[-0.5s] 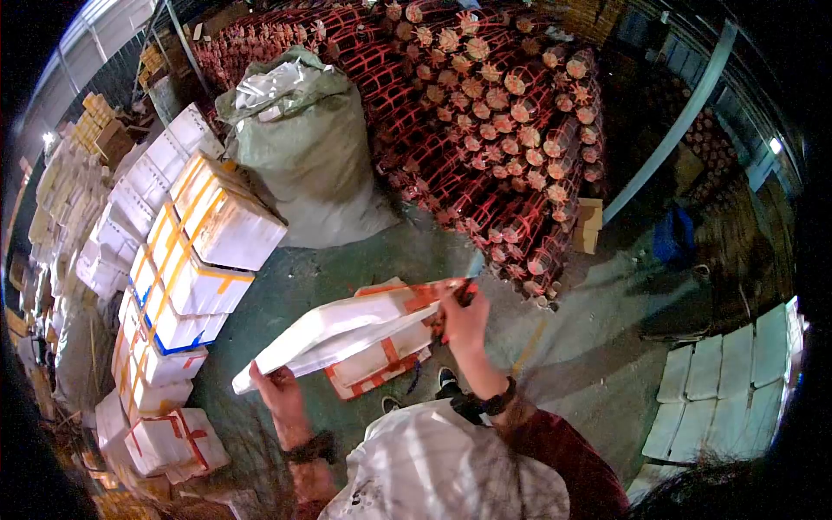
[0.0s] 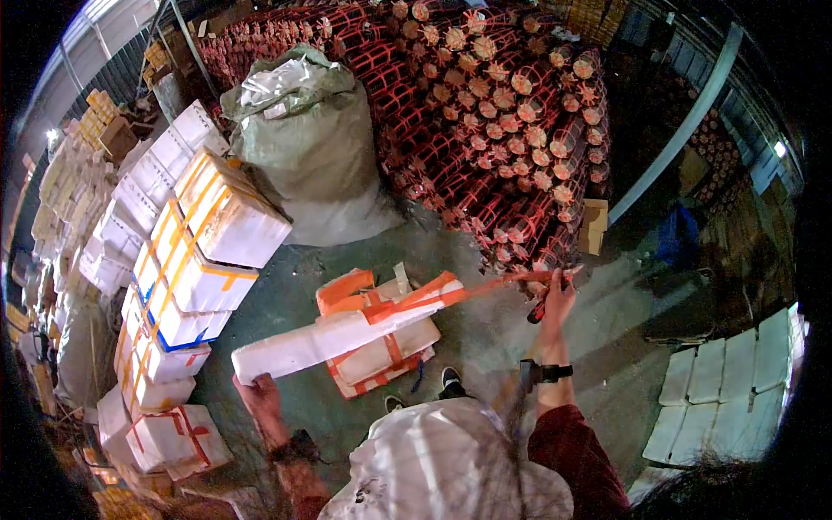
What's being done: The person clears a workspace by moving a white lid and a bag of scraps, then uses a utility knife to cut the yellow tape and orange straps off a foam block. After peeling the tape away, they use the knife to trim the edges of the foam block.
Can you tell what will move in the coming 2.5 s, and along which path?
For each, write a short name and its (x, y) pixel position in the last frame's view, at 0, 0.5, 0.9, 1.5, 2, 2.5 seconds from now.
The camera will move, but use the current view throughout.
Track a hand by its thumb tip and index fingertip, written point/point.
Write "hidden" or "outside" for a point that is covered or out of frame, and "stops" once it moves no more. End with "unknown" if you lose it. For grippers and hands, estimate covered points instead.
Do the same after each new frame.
white foam lid: (335, 338) (346, 343) (346, 362) (343, 352) (346, 350) (333, 343)
red utility knife: (541, 307) (519, 318) (430, 329) (439, 324) (459, 315) (539, 285)
orange tape strip: (449, 292) (433, 304) (380, 310) (387, 318) (399, 319) (434, 298)
left hand: (237, 368)/(244, 366) (244, 367)/(253, 362) (244, 368)/(256, 357) (244, 362)/(255, 355) (252, 355)/(262, 347) (222, 374)/(231, 365)
right hand: (558, 270)/(557, 274) (518, 282)/(525, 277) (423, 333)/(418, 320) (429, 329)/(436, 319) (449, 316)/(457, 313) (523, 285)/(522, 284)

